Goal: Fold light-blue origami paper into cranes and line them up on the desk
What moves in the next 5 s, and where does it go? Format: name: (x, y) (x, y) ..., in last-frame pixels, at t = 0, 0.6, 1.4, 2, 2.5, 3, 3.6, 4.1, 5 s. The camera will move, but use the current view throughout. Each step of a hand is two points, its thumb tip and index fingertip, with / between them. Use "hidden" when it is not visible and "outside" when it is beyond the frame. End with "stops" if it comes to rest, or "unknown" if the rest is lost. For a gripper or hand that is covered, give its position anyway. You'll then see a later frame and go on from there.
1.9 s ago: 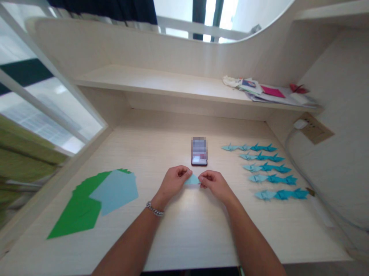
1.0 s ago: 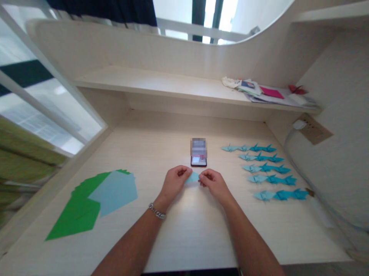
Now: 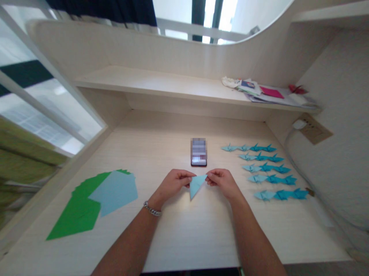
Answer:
light-blue folded origami paper: (197, 185) (198, 184) (199, 174) (198, 174) (198, 175) (199, 175) (200, 174) (205, 175) (199, 177)
left hand: (192, 180)/(197, 178) (192, 179)/(198, 172) (201, 183)/(200, 169) (200, 183)/(200, 169) (200, 183)/(197, 177) (200, 181)/(199, 179) (200, 182)/(199, 172) (200, 179)/(200, 168) (196, 175)/(195, 171)
right hand: (207, 174)/(206, 177) (205, 173)/(206, 178) (200, 176)/(200, 174) (199, 178)/(198, 176) (200, 178)/(198, 176) (200, 177)/(198, 176) (203, 178)/(198, 171) (205, 177)/(202, 169) (200, 175)/(202, 171)

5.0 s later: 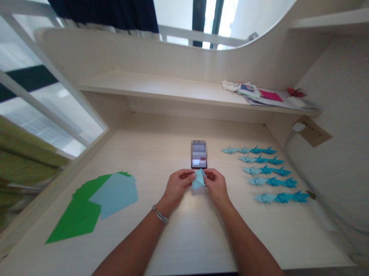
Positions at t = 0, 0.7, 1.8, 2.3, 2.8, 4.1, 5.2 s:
light-blue folded origami paper: (199, 179) (195, 173) (200, 174) (204, 173) (204, 173) (195, 173) (196, 177)
left hand: (197, 177)/(195, 173) (190, 171)/(188, 168) (201, 179)/(198, 175) (199, 179)/(199, 174) (200, 178)/(199, 173) (197, 176)/(195, 174) (200, 181)/(198, 177)
right hand: (200, 177)/(202, 173) (198, 179)/(201, 171) (206, 172)/(207, 168) (211, 170)/(211, 167) (211, 170)/(211, 167) (199, 180)/(200, 172) (203, 174)/(203, 175)

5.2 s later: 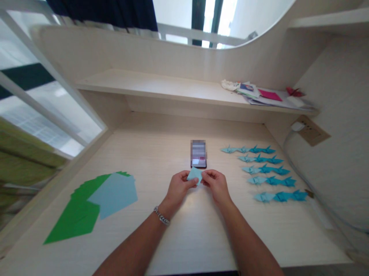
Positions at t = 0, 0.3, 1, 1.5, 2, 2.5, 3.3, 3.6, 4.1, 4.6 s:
light-blue folded origami paper: (195, 176) (195, 176) (194, 177) (193, 178) (194, 181) (194, 181) (196, 176) (196, 181) (197, 183) (196, 185)
left hand: (200, 180)/(198, 176) (200, 180)/(198, 177) (194, 172)/(193, 174) (192, 172)/(192, 174) (195, 173)/(194, 173) (195, 175)/(194, 175) (196, 176)/(195, 176) (197, 177)/(195, 178) (196, 179)/(195, 178) (196, 182)/(196, 180)
right hand: (202, 174)/(202, 175) (200, 175)/(201, 178) (195, 181)/(197, 186) (198, 177)/(198, 179) (199, 176)/(199, 180) (199, 174)/(200, 178) (197, 178)/(200, 182) (199, 176)/(200, 180) (199, 178)/(199, 179) (198, 182)/(197, 180)

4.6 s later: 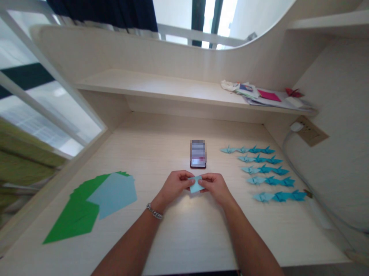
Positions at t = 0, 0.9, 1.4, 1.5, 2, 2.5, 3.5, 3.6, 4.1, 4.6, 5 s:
left hand: (196, 182)/(196, 180) (193, 182)/(194, 181) (193, 183)/(195, 182) (193, 184)/(195, 182) (193, 181)/(195, 179) (195, 178)/(194, 174) (194, 176)/(194, 175) (194, 176)/(194, 174) (194, 176)/(192, 172) (191, 171)/(192, 169) (194, 178)/(193, 173)

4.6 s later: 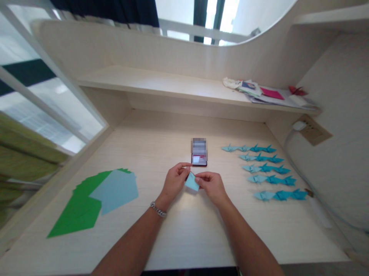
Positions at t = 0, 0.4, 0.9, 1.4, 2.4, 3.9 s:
light-blue folded origami paper: (192, 182) (193, 184) (192, 183) (190, 182) (192, 171) (196, 183)
left hand: (192, 169)/(193, 167) (195, 176)/(193, 171) (193, 174)/(188, 168) (192, 172)/(185, 166) (196, 175)/(191, 167) (198, 181)/(199, 179)
right hand: (195, 180)/(194, 178) (195, 179)/(195, 180) (196, 178)/(196, 185) (195, 178)/(195, 184) (198, 175)/(198, 180) (202, 179)/(202, 175)

